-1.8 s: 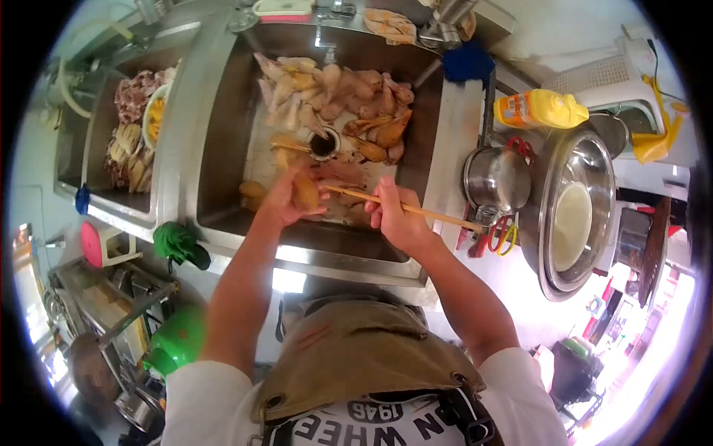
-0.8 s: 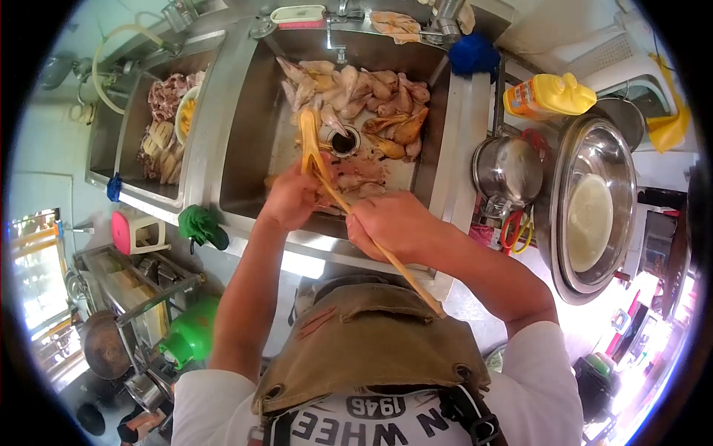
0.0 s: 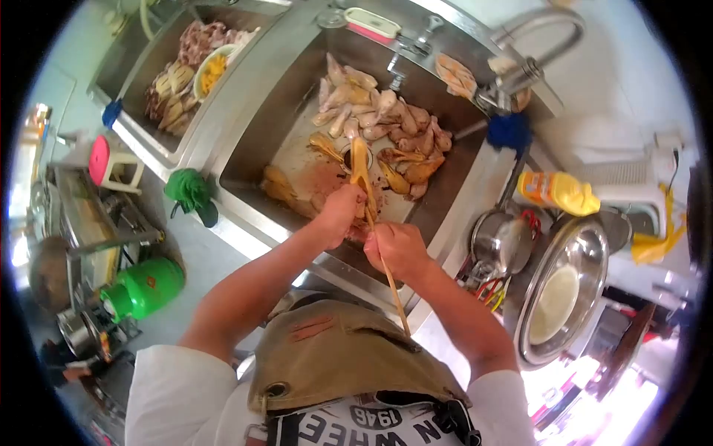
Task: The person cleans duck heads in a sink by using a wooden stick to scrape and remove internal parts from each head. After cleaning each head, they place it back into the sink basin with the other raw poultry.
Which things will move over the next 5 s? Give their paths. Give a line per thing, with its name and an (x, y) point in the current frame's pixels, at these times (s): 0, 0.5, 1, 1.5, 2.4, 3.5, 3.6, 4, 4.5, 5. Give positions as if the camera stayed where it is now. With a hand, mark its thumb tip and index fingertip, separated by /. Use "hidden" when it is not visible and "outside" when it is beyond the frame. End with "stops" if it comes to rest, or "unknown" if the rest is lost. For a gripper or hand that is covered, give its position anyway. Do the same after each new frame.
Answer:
wooden stick: (385, 263) (400, 236) (405, 214) (437, 232) (478, 284) (402, 226) (401, 224) (400, 225) (394, 219) (397, 217)
yellow duck head: (360, 176) (354, 157) (334, 167) (352, 163) (374, 179) (350, 146) (350, 149) (365, 150) (352, 162) (352, 190)
left hand: (360, 192)/(364, 196) (358, 175)/(366, 176) (350, 182)/(358, 182) (360, 188)/(362, 179) (376, 211)/(380, 199) (359, 168)/(362, 160) (359, 163)/(362, 160) (367, 164)/(371, 172) (361, 179)/(362, 167) (343, 206)/(339, 198)
right hand: (370, 239)/(379, 241) (380, 209)/(380, 217) (381, 198)/(371, 208) (516, 249)/(471, 264) (549, 338)/(494, 323) (432, 281)/(424, 258) (427, 277)/(422, 260) (411, 260)/(409, 246) (418, 247)/(404, 241) (441, 235)/(425, 227)

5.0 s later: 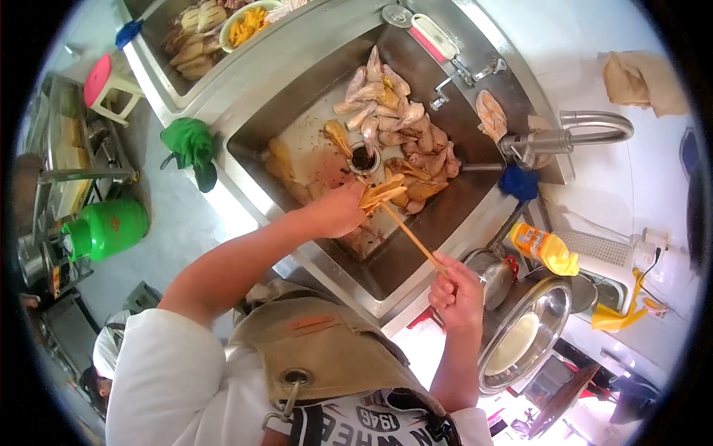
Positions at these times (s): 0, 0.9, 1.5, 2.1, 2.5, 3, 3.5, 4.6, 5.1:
wooden stick: (414, 240) (423, 290) (406, 262) (397, 252) (407, 255) (386, 274) (381, 271) (368, 282) (383, 249)
yellow duck head: (373, 198) (394, 197) (383, 199) (369, 192) (366, 186) (363, 197) stops
left hand: (360, 211)/(357, 201) (384, 216)/(394, 203) (381, 213)/(385, 208) (367, 206)/(368, 193) (361, 208)/(369, 191) (356, 220)/(366, 209) (360, 212)/(369, 206) (361, 207)/(360, 210) (365, 214)/(366, 221)
right hand: (452, 268)/(438, 257) (416, 268)/(415, 258) (397, 237)/(399, 227) (384, 231)/(379, 222) (393, 236)/(386, 226) (375, 245)/(376, 234) (374, 245)/(375, 241) (361, 263)/(374, 260) (377, 239)/(373, 239)

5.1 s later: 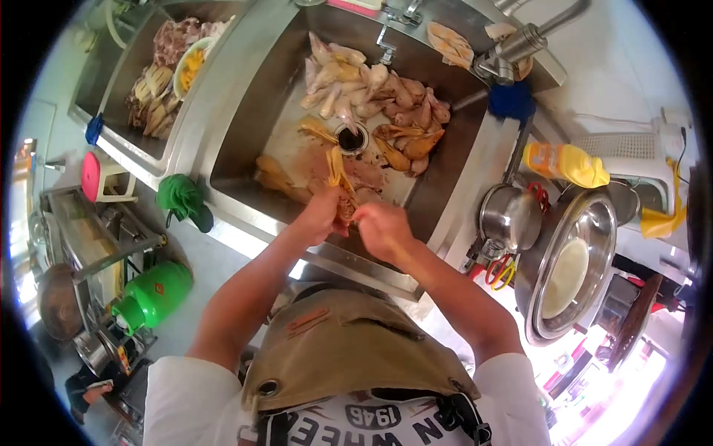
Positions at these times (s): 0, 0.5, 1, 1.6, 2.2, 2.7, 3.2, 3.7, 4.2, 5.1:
wooden stick: (373, 225) (388, 268) (379, 275) (372, 251) (403, 209) (377, 230) (366, 224) (371, 210) (375, 231) (370, 225)
yellow duck head: (339, 182) (336, 178) (344, 183) (337, 170) (332, 156) (331, 155) (334, 158) (318, 149) (308, 142) (322, 149)
left hand: (347, 195)/(353, 202) (344, 204)/(350, 194) (345, 206)/(348, 194) (349, 188)/(352, 189) (337, 169)/(338, 157) (336, 164)/(339, 157) (344, 163)/(345, 164) (328, 167)/(335, 156) (326, 161)/(325, 152) (330, 173)/(323, 165)
right hand: (363, 217)/(360, 218) (365, 244)/(361, 234) (356, 254)/(362, 245) (348, 225)/(353, 223) (421, 211)/(392, 212) (391, 242)/(376, 251) (377, 239)/(366, 249) (390, 219)/(373, 228) (391, 243)/(376, 259) (374, 235)/(365, 248)

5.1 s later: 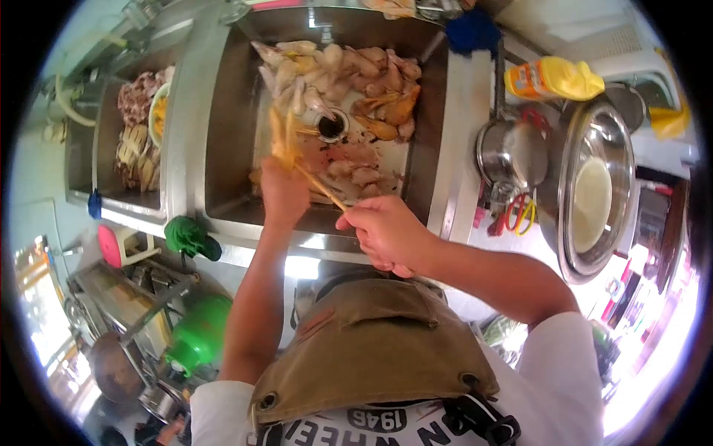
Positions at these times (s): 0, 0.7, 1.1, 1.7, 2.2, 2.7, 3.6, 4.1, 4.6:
wooden stick: (344, 209) (346, 183) (346, 193) (348, 199) (326, 174) (333, 206) (391, 225) (356, 270) (388, 162)
yellow duck head: (285, 148) (318, 116) (328, 124) (350, 150) (361, 162) (287, 166) (297, 149) (310, 154) (323, 163)
left hand: (300, 168)/(292, 163) (287, 148)/(279, 138) (297, 137)/(305, 138) (309, 168)/(315, 174) (343, 193)/(336, 180) (298, 177)/(302, 181) (307, 178)/(305, 152) (309, 177)/(318, 165) (322, 185)/(327, 164)
right hand: (350, 217)/(347, 233) (363, 202)/(355, 217) (360, 212)/(354, 227) (352, 199)/(352, 217) (349, 192)/(349, 206) (346, 219)/(344, 230) (371, 212)/(358, 203) (345, 257)/(351, 247) (358, 154)/(348, 163)

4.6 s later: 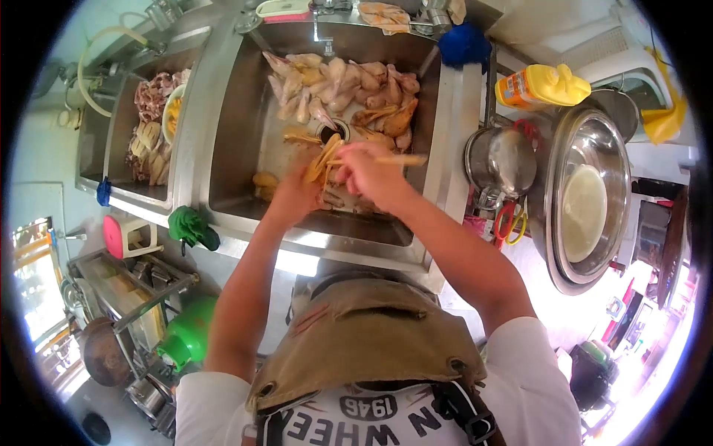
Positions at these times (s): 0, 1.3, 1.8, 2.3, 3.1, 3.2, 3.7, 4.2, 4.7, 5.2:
wooden stick: (373, 161) (380, 181) (364, 176) (374, 195) (370, 237) (373, 225) (377, 161) (363, 214) (350, 218) (358, 210)
yellow duck head: (320, 165) (388, 126) (409, 88) stops
pale pink duck head: hidden hidden (329, 166) (312, 153) (331, 174) (324, 172) (316, 170) (322, 170) (315, 172) (313, 176)
left hand: (315, 183)/(321, 164) (361, 132)/(357, 131) (343, 172)/(341, 171) (321, 175)/(326, 156) (342, 196)/(344, 190) (336, 186)/(338, 184) (322, 187)/(329, 184) (327, 193)/(332, 178) (323, 191)/(328, 176) (313, 202)/(318, 187)
right hand: (346, 152)/(337, 160) (385, 188)/(379, 184) (370, 174)/(367, 179) (354, 187)/(347, 177) (347, 213)/(338, 201) (349, 206)/(344, 194) (362, 151)/(349, 157) (338, 201)/(349, 206) (330, 204)/(341, 209) (328, 191)/(338, 193)

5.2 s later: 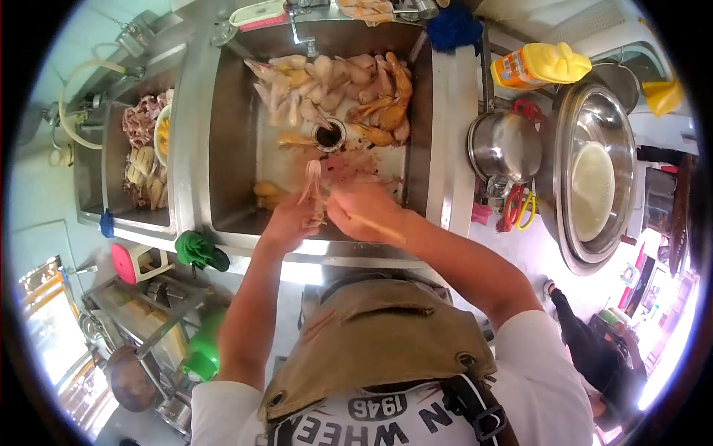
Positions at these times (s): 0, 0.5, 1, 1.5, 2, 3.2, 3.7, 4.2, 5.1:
wooden stick: (363, 221) (356, 248) (342, 238) (357, 230) (368, 226) (395, 205) (406, 233) (391, 252) (393, 175)
pale pink duck head: (312, 190) (308, 191) (315, 191) (317, 190) (330, 197) (388, 86) stops
pale pink duck head: (363, 182) (363, 182) (363, 182) (363, 182) (363, 182) (354, 173) (338, 172) (337, 183) (338, 177)
left hand: (316, 213)/(320, 197) (316, 208)/(316, 199) (327, 209)/(327, 206) (320, 199)/(324, 191) (327, 213)/(333, 199) (364, 171)/(360, 164) (339, 200)/(343, 171) (341, 200)/(343, 186) (345, 199)/(336, 160)
right hand: (330, 205)/(341, 205) (335, 234)/(348, 236) (326, 216)/(336, 213) (330, 215)/(341, 219) (337, 221)/(348, 223) (391, 204)/(397, 216) (376, 219)/(388, 225) (366, 235)/(377, 233) (364, 173)/(372, 190)

